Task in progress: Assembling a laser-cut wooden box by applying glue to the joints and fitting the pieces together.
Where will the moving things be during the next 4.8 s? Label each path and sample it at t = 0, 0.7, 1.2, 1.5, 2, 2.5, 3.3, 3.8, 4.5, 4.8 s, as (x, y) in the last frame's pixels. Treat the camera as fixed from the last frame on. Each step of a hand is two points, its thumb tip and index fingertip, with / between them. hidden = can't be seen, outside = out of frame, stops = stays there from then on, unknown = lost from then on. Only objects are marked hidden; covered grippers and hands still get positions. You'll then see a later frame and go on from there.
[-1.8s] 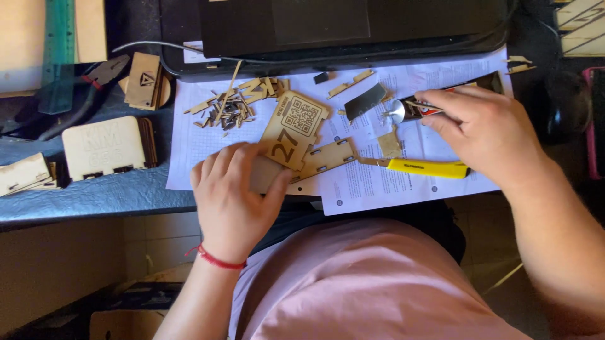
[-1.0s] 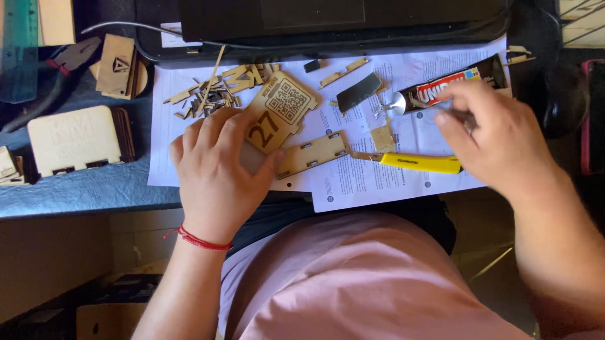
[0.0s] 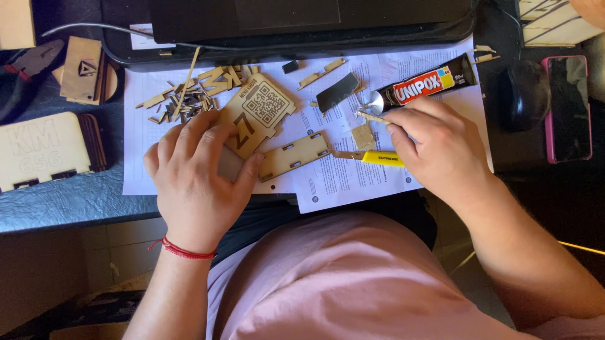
right hand: (393, 125)/(387, 118) (392, 124)/(385, 116) (392, 131)/(390, 119) (393, 129)/(390, 120) (391, 125)/(390, 119) (391, 132)/(390, 124) (387, 128)/(385, 120) (391, 118)/(386, 121) (385, 125)/(395, 117) (383, 111)/(390, 108)

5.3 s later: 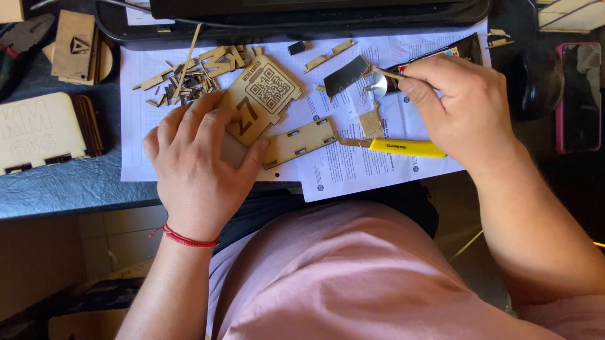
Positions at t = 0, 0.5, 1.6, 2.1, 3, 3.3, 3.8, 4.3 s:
wooden plaque engraved with QR code and 27: (260, 100) (259, 100) (258, 101) (251, 100) (326, 220) (340, 245) (345, 245) (345, 247)
thin wooden applicator stick: (393, 76) (391, 96) (389, 101) (397, 101) (420, 198) (424, 222) (430, 222) (435, 212)
left hand: (263, 141)/(233, 117) (262, 141)/(234, 117) (261, 143)/(232, 122) (240, 115)/(220, 75) (310, 244)/(311, 198) (324, 269)/(327, 219) (327, 267)/(330, 220) (328, 269)/(332, 224)
right hand: (403, 76)/(405, 76) (402, 99)/(404, 93) (405, 106)/(394, 112) (414, 109)/(405, 111) (473, 184)/(459, 200) (473, 200)/(456, 227) (468, 209)/(456, 224) (484, 199)/(466, 213)

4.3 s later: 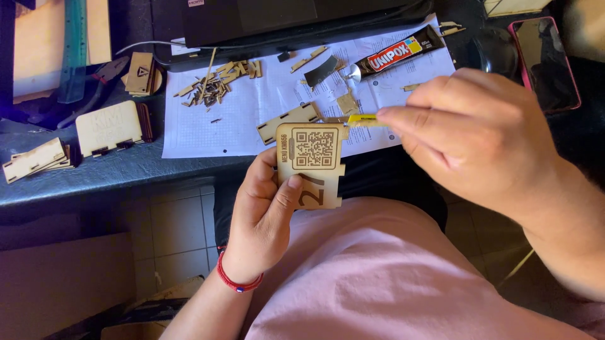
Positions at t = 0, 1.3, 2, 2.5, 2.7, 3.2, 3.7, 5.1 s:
wooden plaque engraved with QR code and 27: (310, 166) (317, 167) (318, 163) (319, 162) (317, 161) (319, 162) (265, 160) (284, 156)
thin wooden applicator stick: (364, 122) (372, 136) (365, 167) (367, 163) (362, 160) (364, 162) (363, 100) (369, 107)
left hand: (295, 178)/(301, 153) (301, 179)/(307, 154) (304, 174)/(309, 150) (306, 174)/(309, 148) (303, 173)/(306, 147) (305, 173)/(309, 149) (254, 172)/(253, 149) (272, 167)/(273, 144)
right hand: (397, 107)/(383, 116) (395, 128)/(388, 124) (381, 158)/(381, 158) (392, 151)/(385, 158) (387, 149)/(376, 154) (385, 150)/(379, 153) (377, 106)/(370, 99) (399, 108)/(385, 105)

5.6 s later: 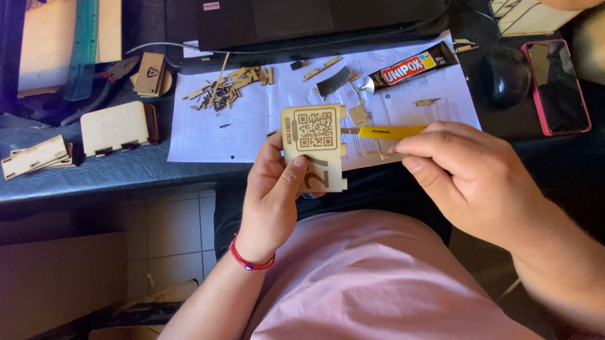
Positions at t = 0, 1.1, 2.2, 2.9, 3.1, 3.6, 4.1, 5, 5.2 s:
wooden plaque engraved with QR code and 27: (313, 148) (317, 152) (326, 159) (322, 153) (320, 152) (320, 148) stops
thin wooden applicator stick: (382, 156) (370, 153) (371, 155) (371, 166) (371, 181) (370, 182) (372, 187) (375, 191) (371, 184)
left hand: (300, 158)/(303, 137) (303, 164)/(307, 139) (313, 167)/(319, 153) (308, 167)/(307, 141) (308, 164)/(310, 142) (308, 162)/(308, 139) stops
right hand: (410, 157)/(400, 149) (392, 146)/(388, 144) (380, 160)/(376, 154) (393, 163)/(384, 156) (393, 172)/(386, 166) (394, 169)/(384, 172) (397, 181)/(392, 182) (410, 185)/(415, 197) (400, 180)/(409, 191)

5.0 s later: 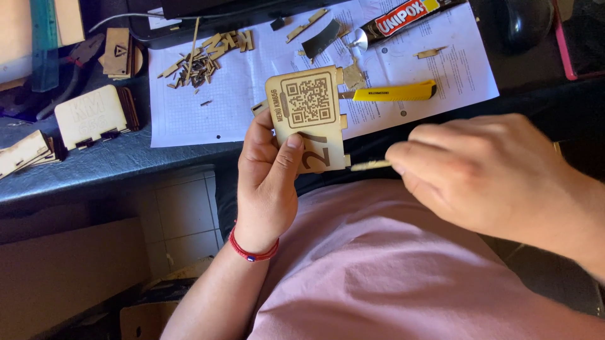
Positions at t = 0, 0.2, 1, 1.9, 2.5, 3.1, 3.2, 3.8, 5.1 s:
wooden plaque engraved with QR code and 27: (306, 121) (307, 119) (269, 143) (260, 153) (257, 160) (247, 155) (247, 155) (246, 155) (286, 151)
thin wooden applicator stick: (372, 165) (366, 158) (378, 64) (371, 61) (362, 49) (376, 63) (373, 59) (360, 55) (349, 116)
left hand: (294, 137)/(294, 112) (296, 136)/(294, 111) (251, 149)/(253, 146) (238, 158)/(238, 156) (228, 164)/(235, 159) (219, 179)/(226, 156) (219, 179)/(226, 156) (220, 180)/(226, 157) (275, 157)/(253, 113)
right hand: (410, 155)/(416, 169) (399, 151)/(409, 163) (395, 72)/(392, 72) (389, 69)/(386, 72) (385, 56)/(373, 49) (393, 72)/(380, 58) (392, 67)/(379, 55) (383, 75)/(368, 51) (379, 111)/(371, 106)

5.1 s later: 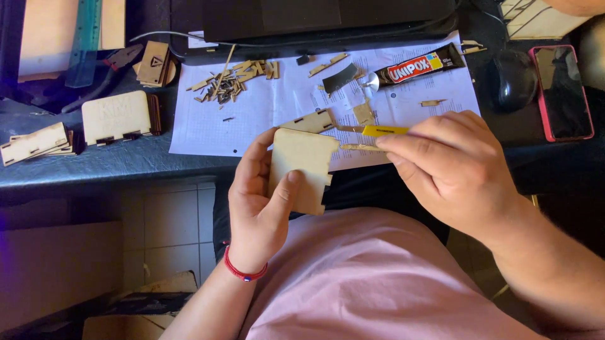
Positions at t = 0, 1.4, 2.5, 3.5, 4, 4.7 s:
wooden plaque engraved with QR code and 27: (302, 171) (309, 176) (316, 170) (318, 171) (318, 163) (318, 160)
thin wooden applicator stick: (362, 147) (364, 159) (362, 178) (374, 173) (365, 203) (373, 202)
left hand: (292, 175)/(276, 133) (300, 181)/(283, 138) (306, 174)/(286, 133) (310, 176)/(290, 134) (310, 170)/(288, 130) (311, 170)/(284, 131)
right hand: (389, 146)/(383, 141) (390, 148)/(381, 151) (389, 169)/(380, 176) (396, 172)/(388, 170) (388, 201)/(381, 195) (394, 200)/(393, 195)

